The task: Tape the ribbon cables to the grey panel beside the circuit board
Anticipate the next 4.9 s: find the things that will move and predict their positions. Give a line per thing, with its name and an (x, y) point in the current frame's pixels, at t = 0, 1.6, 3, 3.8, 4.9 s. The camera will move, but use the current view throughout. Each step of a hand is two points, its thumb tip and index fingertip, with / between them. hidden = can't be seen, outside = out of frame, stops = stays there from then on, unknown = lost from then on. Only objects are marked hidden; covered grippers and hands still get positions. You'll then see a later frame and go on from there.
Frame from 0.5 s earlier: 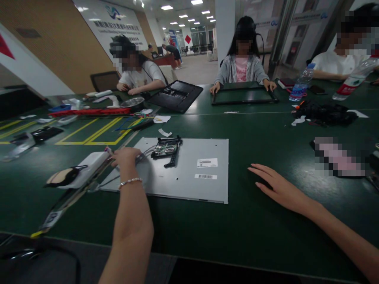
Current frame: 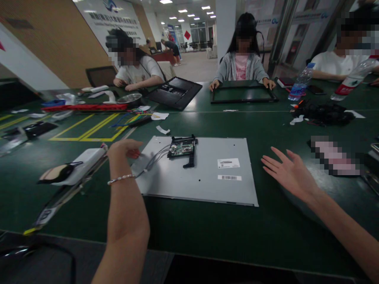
grey metal display panel: hidden (250, 168) (262, 167) stops
circuit board in black bracket with cables: (182, 148) (182, 148) (240, 147) (257, 160) (256, 162)
right hand: (287, 154)/(274, 146) (291, 159)/(297, 143) (279, 162)/(276, 149) (281, 159)/(277, 147) (272, 161)/(269, 150)

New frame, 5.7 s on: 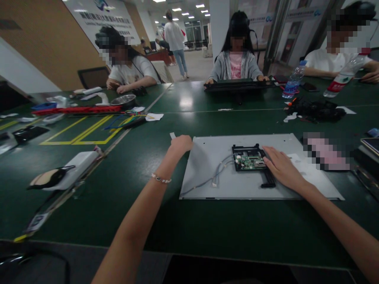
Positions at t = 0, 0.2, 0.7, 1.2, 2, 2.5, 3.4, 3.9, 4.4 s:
long white tape strip: hidden hidden hidden hidden (207, 148) (206, 152) (205, 154) (204, 156) (202, 156)
short white tape strip: (213, 153) (213, 153) (213, 153) (213, 153) (213, 153) (213, 153) (213, 153) (211, 157) (233, 151)
right hand: (265, 160)/(263, 149) (266, 160)/(263, 148) (266, 160)/(262, 148) (266, 160)/(262, 148) (263, 164)/(263, 144) (262, 170)/(259, 153) (260, 167)/(255, 152) (216, 158)/(210, 158) (232, 150)/(229, 150)

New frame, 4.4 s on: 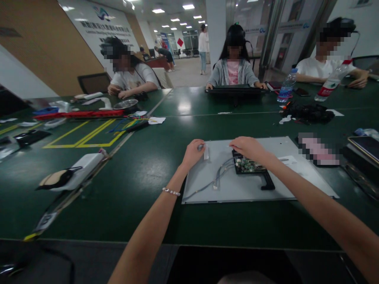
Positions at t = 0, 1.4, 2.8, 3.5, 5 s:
grey metal display panel: (254, 168) (254, 168) (254, 168) (254, 168) (246, 165)
long white tape strip: (206, 152) (210, 144) (223, 171) (225, 174) (216, 169)
short white tape strip: (233, 148) (253, 148) (232, 146) stops
left hand: (203, 148)/(206, 146) (209, 144)/(208, 145) (218, 166)/(222, 168) (224, 172)/(222, 167) (210, 149)/(204, 143)
right hand: (233, 147)/(230, 148) (260, 150)/(254, 147) (233, 190)/(226, 181) (234, 193)/(230, 188) (271, 159)/(270, 150)

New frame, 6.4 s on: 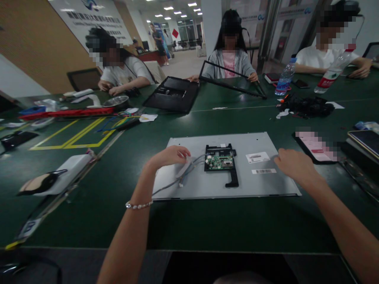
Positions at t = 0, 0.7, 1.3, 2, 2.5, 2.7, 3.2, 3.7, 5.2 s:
grey metal display panel: (222, 166) (222, 166) (221, 166) (219, 167) (196, 166) (190, 166) (171, 163) (155, 160) (138, 159)
long white tape strip: (188, 166) (183, 159) (188, 166) (165, 173) stops
left hand: (187, 162)/(191, 158) (183, 156)/(183, 153) (183, 158)/(181, 156) (277, 206)/(272, 187) (274, 196)/(263, 177) (259, 193)/(252, 177) (228, 189)/(223, 173) (206, 184)/(203, 171) (183, 180)/(178, 163)
right hand: (278, 158)/(280, 161) (278, 157)/(281, 160) (280, 158)/(282, 161) (278, 158)/(278, 160) (261, 162)/(254, 160) (254, 166)/(246, 158) (237, 188)/(225, 174) (235, 189)/(224, 174) (232, 188)/(221, 175)

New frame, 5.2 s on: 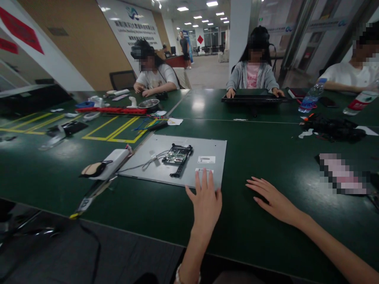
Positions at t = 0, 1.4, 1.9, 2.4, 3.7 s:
circuit board in black bracket with cables: (177, 156) (176, 147) (174, 147) (174, 147) (181, 146)
long white tape strip: (155, 159) (155, 159) (155, 159) (189, 133) (191, 133)
short white tape strip: (186, 145) hidden (166, 139) hidden (184, 135)
left hand: (214, 186)/(210, 170) (164, 147)/(159, 142) (163, 137)/(162, 137) (187, 137)/(187, 136) (173, 138)/(163, 143)

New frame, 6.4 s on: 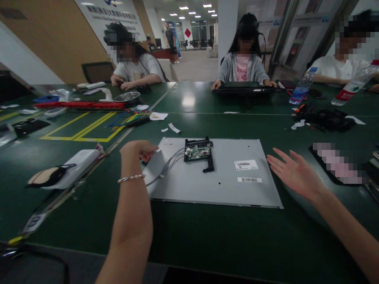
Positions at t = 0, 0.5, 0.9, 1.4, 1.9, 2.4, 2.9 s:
grey metal display panel: (210, 170) (222, 172) (231, 173) (245, 174) (249, 177) (254, 181) (256, 181)
left hand: (161, 151)/(151, 159) (182, 142)/(170, 150) unknown
right hand: (291, 152)/(275, 148) (292, 151)/(284, 148) (298, 150)/(287, 149) (305, 154)/(298, 152) (311, 154)/(301, 150) (315, 158)/(308, 153) (310, 162)/(309, 151)

